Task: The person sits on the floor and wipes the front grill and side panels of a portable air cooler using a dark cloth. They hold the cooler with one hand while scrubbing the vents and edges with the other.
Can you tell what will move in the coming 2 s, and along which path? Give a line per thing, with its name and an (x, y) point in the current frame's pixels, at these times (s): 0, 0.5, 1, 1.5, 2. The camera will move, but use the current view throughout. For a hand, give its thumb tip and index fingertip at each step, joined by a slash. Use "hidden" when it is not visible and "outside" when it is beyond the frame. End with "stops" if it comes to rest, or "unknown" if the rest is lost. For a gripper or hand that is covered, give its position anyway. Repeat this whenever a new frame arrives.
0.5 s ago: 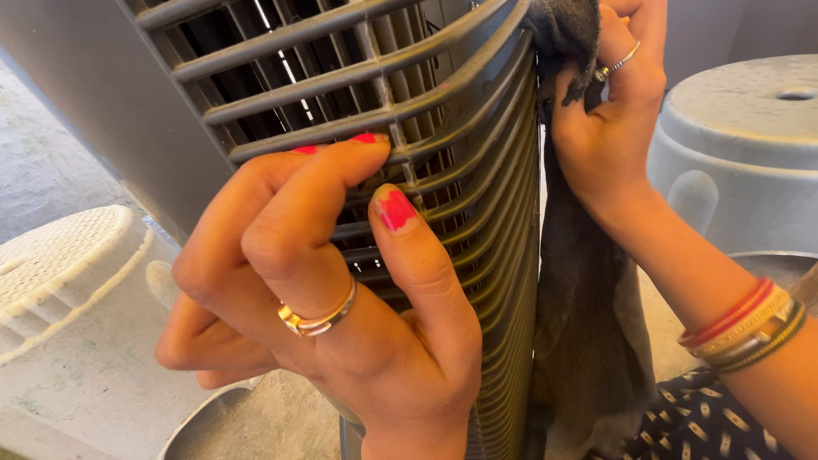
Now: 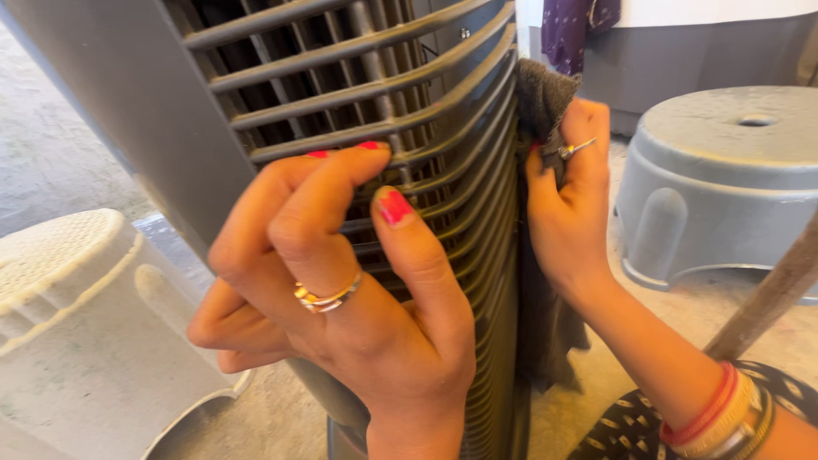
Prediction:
dark gray cloth: (539, 291) (561, 260) (620, 271) (565, 362) (531, 368)
left hand: (391, 193)/(362, 156) (386, 192)/(342, 144) (425, 218)/(382, 151) (579, 429)/(550, 388) (508, 417)/(488, 371)
right hand: (538, 143)/(542, 102) (540, 36)/(547, 34) (624, 130)/(633, 116) (576, 330)/(556, 330) (581, 365)/(569, 339)

